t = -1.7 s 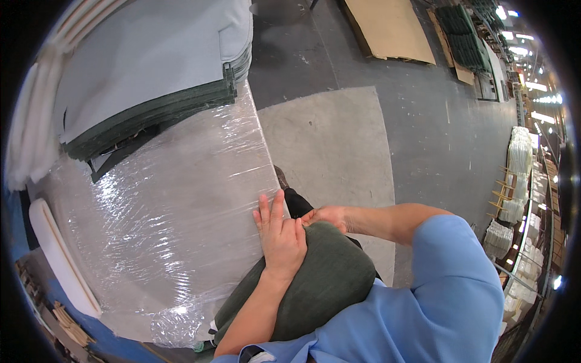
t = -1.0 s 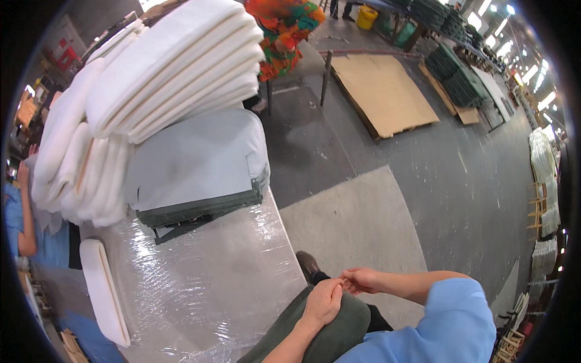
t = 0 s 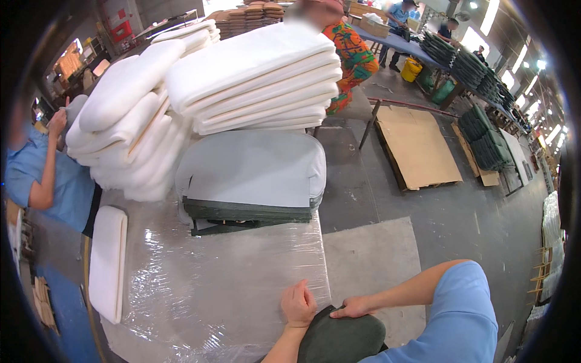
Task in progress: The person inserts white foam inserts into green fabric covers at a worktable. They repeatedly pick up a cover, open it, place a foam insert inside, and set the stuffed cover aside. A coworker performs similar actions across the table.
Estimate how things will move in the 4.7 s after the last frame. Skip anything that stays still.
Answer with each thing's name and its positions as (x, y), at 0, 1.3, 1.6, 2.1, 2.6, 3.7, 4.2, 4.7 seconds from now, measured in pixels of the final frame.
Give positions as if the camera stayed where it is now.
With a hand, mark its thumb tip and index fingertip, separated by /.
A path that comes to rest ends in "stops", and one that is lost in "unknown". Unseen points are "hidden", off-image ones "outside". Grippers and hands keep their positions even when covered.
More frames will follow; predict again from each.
green fabric cover with foam insert: (338, 340) (292, 361) (288, 347) (272, 345) outside (327, 358) (319, 354) (321, 353)
left hand: (307, 289)/(307, 281) outside outside outside outside (376, 308)/(370, 310) (361, 333)/(350, 321) (356, 333)/(349, 326)
right hand: (327, 317)/(343, 316) (327, 325)/(326, 329) (336, 326)/(331, 328) (334, 346)/(329, 325) (338, 343)/(336, 329) (350, 317)/(345, 319) (357, 320)/(356, 322) (359, 323)/(354, 322)

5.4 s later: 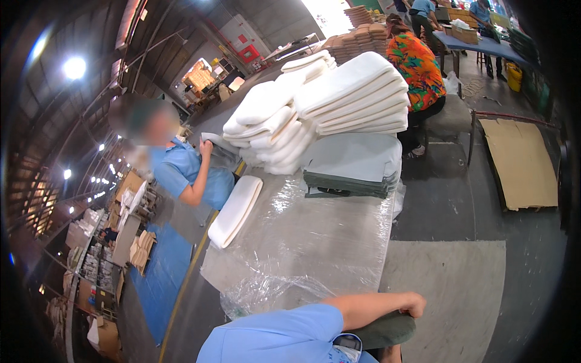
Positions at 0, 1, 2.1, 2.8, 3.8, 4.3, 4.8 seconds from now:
green fabric cover with foam insert: (377, 333) (387, 327) (386, 334) (366, 338) (369, 319) (362, 325) (353, 318)
left hand: (409, 318)/(409, 318) (405, 311)/(399, 309) (422, 306)/(413, 312) (405, 295)/(393, 303) (366, 310)/(373, 306) (374, 305)/(380, 300) (341, 296)/(342, 300)
right hand: (399, 312)/(392, 308) (411, 289)/(403, 289) (414, 292)/(406, 294) (405, 301)/(397, 302) (414, 285)/(394, 292) (413, 286)/(398, 294) (402, 254)/(382, 275)

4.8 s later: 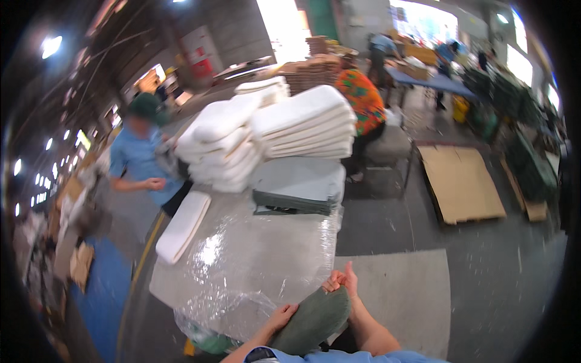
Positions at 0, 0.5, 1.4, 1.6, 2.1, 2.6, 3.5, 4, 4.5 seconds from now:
green fabric cover with foam insert: (313, 321) (310, 314) (308, 328) (303, 327) (305, 325) (301, 323) (300, 326) (275, 305) (259, 287)
left hand: (299, 303)/(299, 308) (287, 297)/(284, 300) (269, 325)/(271, 331) (265, 322)/(266, 328) (267, 321)/(271, 329) (268, 324)/(269, 332) (254, 352)/(245, 353) (240, 345)/(247, 338) (254, 345)/(267, 338)
right hand: (352, 261)/(336, 279) (337, 255)/(326, 265) (302, 278)/(306, 285) (297, 276)/(302, 283) (299, 279)/(304, 287) (295, 278)/(300, 286) (334, 259)/(337, 239) (321, 248)/(319, 243) (306, 306)/(296, 285)

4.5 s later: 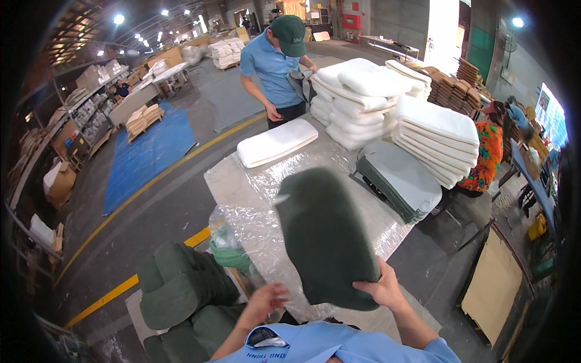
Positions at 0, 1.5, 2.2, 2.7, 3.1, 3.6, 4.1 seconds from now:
green fabric cover with foam insert: (329, 240) (319, 312) (320, 309) (319, 300) (320, 307) stops
left hand: (271, 284)/(283, 284) (293, 280)/(287, 283) (293, 278)/(288, 278) (269, 314)/(248, 310) (272, 313)/(257, 315) (267, 304)/(257, 315) (261, 299)/(261, 312)
right hand: (354, 283)/(358, 260) (332, 278)/(335, 276) (332, 270)/(335, 267) (367, 287)/(378, 287) (364, 290)/(377, 295) (367, 284)/(374, 294) (366, 281)/(369, 293)

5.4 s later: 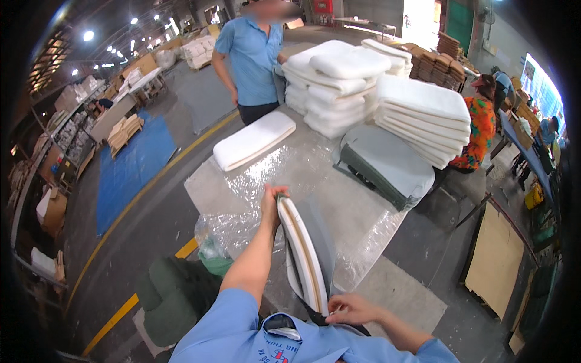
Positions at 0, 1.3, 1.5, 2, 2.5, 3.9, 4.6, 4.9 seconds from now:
green fabric cover with foam insert: (306, 259) (297, 252) (297, 254) (311, 252) (311, 247) (315, 274) (321, 249) (278, 270)
left hand: (264, 181)/(287, 186) (290, 156)/(312, 174) (294, 164)/(316, 182) (283, 177)/(297, 183) (246, 200)/(254, 204) (238, 293)/(251, 289) (332, 280)/(308, 232) (276, 295)/(252, 262)
right hand: (327, 321)/(330, 309) (276, 204)/(274, 204) (279, 211)/(279, 211) (298, 204)/(294, 199) (390, 275)/(374, 270) (383, 238)/(365, 244) (364, 190)/(348, 205) (314, 208)/(290, 222)

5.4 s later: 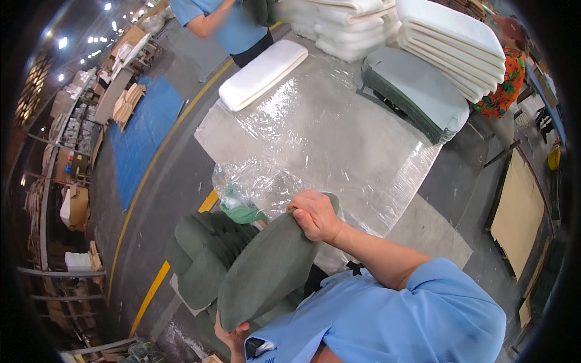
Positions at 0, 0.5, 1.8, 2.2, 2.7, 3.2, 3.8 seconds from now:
green fabric cover with foam insert: (271, 270) (274, 282) (363, 205) (367, 200) (350, 203) (348, 204) (332, 191)
left hand: (246, 321)/(227, 305) (252, 336)/(247, 332) (345, 280)/(330, 251) (343, 278)/(339, 250) (369, 102)/(370, 106) (353, 99)/(360, 104) (297, 110)/(300, 119)
right hand: (291, 213)/(292, 212) (316, 206)/(319, 214) (369, 136)/(359, 120) (354, 127)/(349, 126) (327, 131)/(326, 131) (333, 141)/(332, 138) (371, 178)/(370, 160)

